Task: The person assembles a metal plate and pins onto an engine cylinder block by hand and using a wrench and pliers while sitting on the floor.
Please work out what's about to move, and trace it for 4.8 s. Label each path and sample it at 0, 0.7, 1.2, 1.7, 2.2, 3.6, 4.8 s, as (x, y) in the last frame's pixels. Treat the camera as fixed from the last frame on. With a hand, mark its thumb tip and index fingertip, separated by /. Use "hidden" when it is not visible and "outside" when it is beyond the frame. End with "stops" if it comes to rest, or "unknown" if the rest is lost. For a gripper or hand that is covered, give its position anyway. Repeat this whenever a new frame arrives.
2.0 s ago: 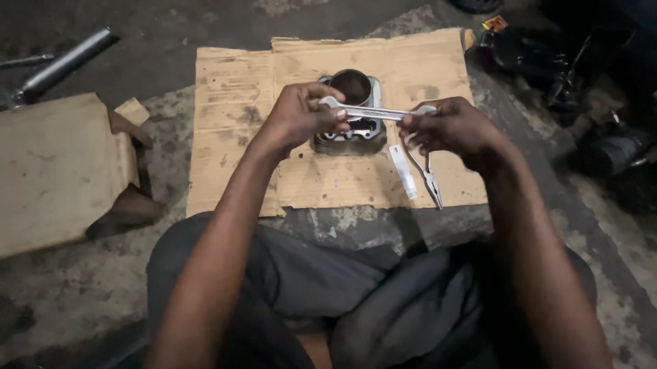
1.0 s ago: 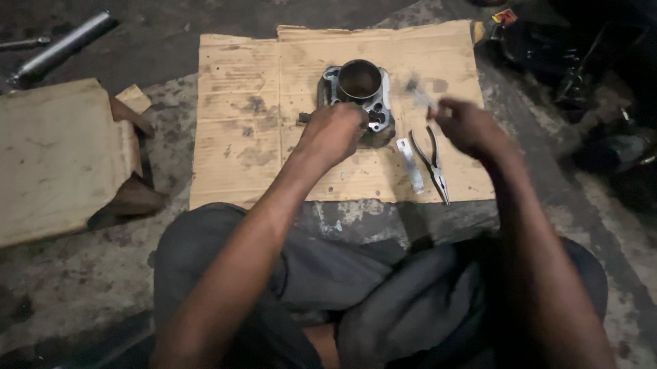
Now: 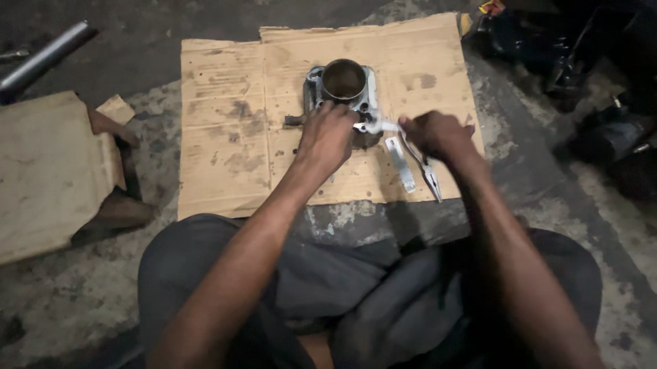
silver open-ended wrench: (413, 129) (412, 118) (421, 95) (430, 84) (418, 117) (412, 121) (412, 120)
left hand: (343, 131)/(355, 121) (353, 135)/(356, 117) (363, 135)/(359, 115) (365, 134)/(356, 116) stops
right hand: (405, 109)/(411, 130) (409, 114)/(396, 104) (411, 104)/(402, 94) (424, 88)/(419, 83) (413, 109)/(405, 100) (414, 113)/(405, 107) (417, 116)/(405, 104)

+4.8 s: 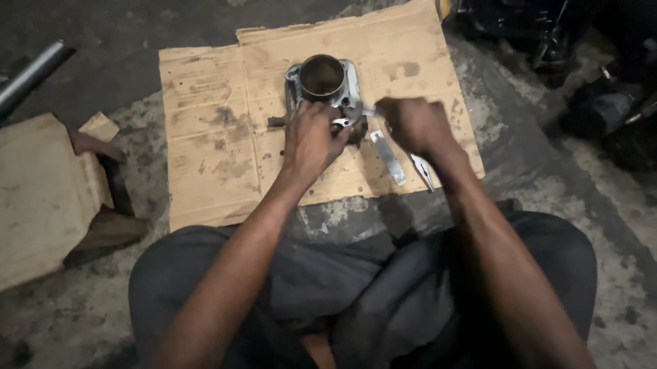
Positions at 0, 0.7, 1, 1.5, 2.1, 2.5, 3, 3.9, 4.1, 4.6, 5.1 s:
silver open-ended wrench: (393, 113) (401, 78) (395, 86) (395, 104) (387, 124) (386, 127) (403, 104) (378, 127) (376, 131) (377, 135) (382, 130)
left hand: (349, 130)/(339, 116) (348, 132)/(338, 119) (348, 131)/(338, 120) (348, 131)/(337, 119) (347, 131)/(338, 118) (347, 129)/(341, 116) (346, 143)/(361, 125) (328, 130)/(322, 126) (318, 127)/(319, 127) stops
right hand: (397, 109)/(385, 97) (395, 85)/(389, 77) (388, 101)/(387, 97) (387, 102)/(380, 96) (379, 117)/(377, 118) (378, 118)/(377, 114) (396, 94)/(395, 92) (365, 120)/(371, 114) (363, 128)/(368, 125) (369, 122)/(372, 124) (367, 129)/(371, 128)

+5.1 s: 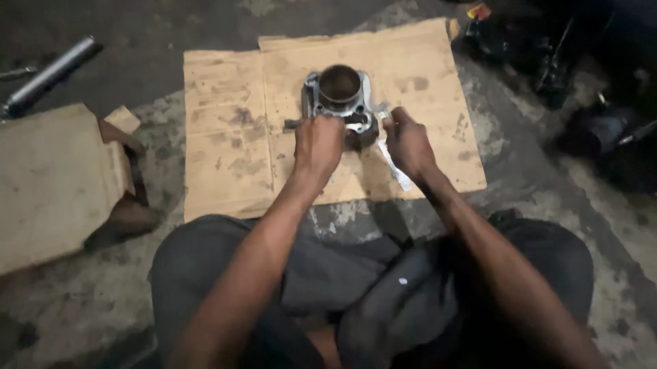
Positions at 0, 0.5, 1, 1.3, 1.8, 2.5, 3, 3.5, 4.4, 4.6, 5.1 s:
silver open-ended wrench: (396, 137) (384, 147) (384, 151) (388, 144) (384, 146) (388, 141) (389, 146) (431, 141) (436, 155) stops
flat metal blade strip: (393, 165) (393, 165) (393, 165) (393, 165) (393, 165) (393, 165) (393, 165) (393, 165) (397, 102) (394, 102) (400, 101)
left hand: (342, 130)/(337, 134) (342, 130)/(337, 135) (343, 130)/(338, 132) (334, 125)/(336, 129) (333, 126)/(334, 129) (339, 128)/(344, 126) (341, 127)/(344, 126) (357, 133)/(364, 122) stops
right hand: (382, 136)/(386, 135) (374, 138)/(377, 135) (379, 135)/(380, 131) (378, 131)/(381, 130) (377, 135)/(381, 136) (380, 130)/(381, 139) (380, 129)/(382, 142) (422, 134)/(428, 131) (392, 100)/(401, 98) (380, 113)/(388, 112) (377, 114)/(380, 123)

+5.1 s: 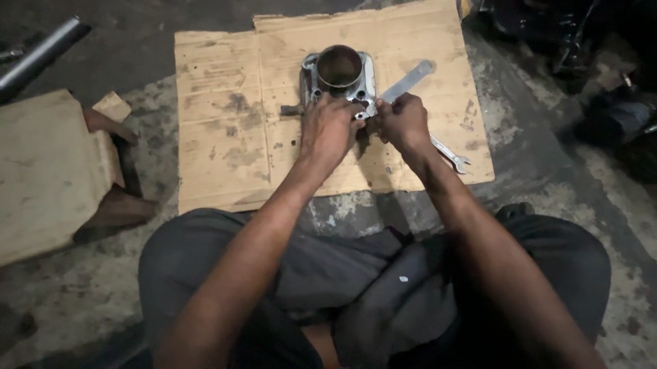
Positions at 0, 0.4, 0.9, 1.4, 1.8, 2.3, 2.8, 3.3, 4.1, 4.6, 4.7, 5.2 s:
silver open-ended wrench: (439, 147) (439, 147) (439, 147) (439, 147) (439, 147) (439, 147) (435, 141) (459, 69) (446, 123) (441, 120) (465, 89) (469, 80)
flat metal blade strip: (403, 86) (403, 81) (406, 82) (398, 83) (395, 83) (403, 79) (399, 84) (398, 90) (400, 95) (403, 102) (406, 95) (407, 91)
left hand: (362, 122)/(361, 107) (355, 125)/(362, 108) (353, 123)/(359, 109) (349, 125)/(356, 110) (353, 124)/(357, 108) (385, 94)/(388, 83) (386, 91)/(389, 82) (382, 97)/(384, 87) (385, 98)/(387, 91) stops
right hand: (379, 101)/(382, 110) (388, 95)/(397, 107) (386, 94)/(395, 104) (382, 98)/(386, 104) (380, 99)/(381, 108) (379, 102)/(382, 111) (435, 142)/(441, 137) (461, 94)/(457, 78) (440, 107)/(445, 93) (434, 106)/(445, 94) (446, 107)/(460, 89) (455, 98)/(467, 73)

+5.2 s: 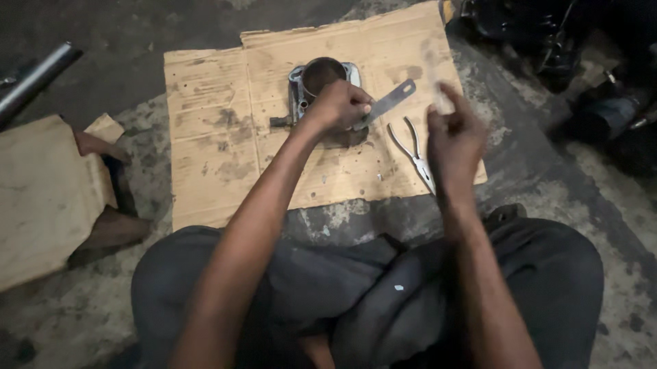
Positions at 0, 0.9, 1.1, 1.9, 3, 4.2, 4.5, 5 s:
silver open-ended wrench: (441, 97) (412, 100) (409, 99) (431, 100) (416, 104) (430, 87) (422, 94) (467, 57)
flat metal blade strip: (387, 104) (391, 119) (388, 117) (383, 112) (373, 111) (379, 97) (379, 98) (374, 98)
left hand: (367, 110)/(369, 104) (380, 121)/(380, 136) (375, 115)/(392, 119) (368, 113)/(388, 110) (359, 115)/(374, 112) (363, 108)/(377, 99) (362, 107)/(375, 101) (360, 109)/(365, 106)
right hand: (434, 111)/(444, 85) (408, 104)/(406, 109) (406, 108)/(406, 112) (430, 110)/(439, 86) (429, 111)/(437, 90) (429, 102)/(436, 86) (421, 108)/(428, 89) (451, 90)/(455, 68)

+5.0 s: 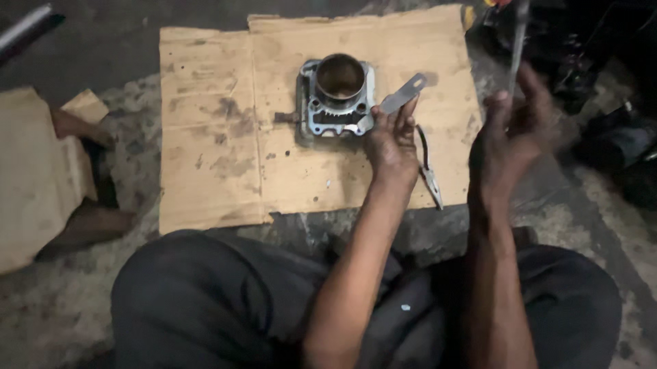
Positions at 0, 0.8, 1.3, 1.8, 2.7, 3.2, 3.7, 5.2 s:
silver open-ended wrench: (514, 67) (433, 135) (393, 173) (390, 168) (402, 144) (401, 140) (400, 141) (395, 153)
flat metal blade strip: (396, 99) (351, 146) (286, 181) (276, 175) hidden hidden hidden hidden
left hand: (378, 110)/(384, 107) (339, 130)/(354, 128) (287, 165)/(283, 159) (352, 150)/(350, 134) (341, 145)/(342, 126) (342, 141)/(342, 123) stops
right hand: (486, 100)/(494, 77) (429, 147)/(423, 147) (403, 175)/(383, 188) (394, 177)/(396, 181) (390, 171)/(382, 178) (386, 167)/(377, 183) (381, 167)/(381, 180) (381, 172)/(379, 183)

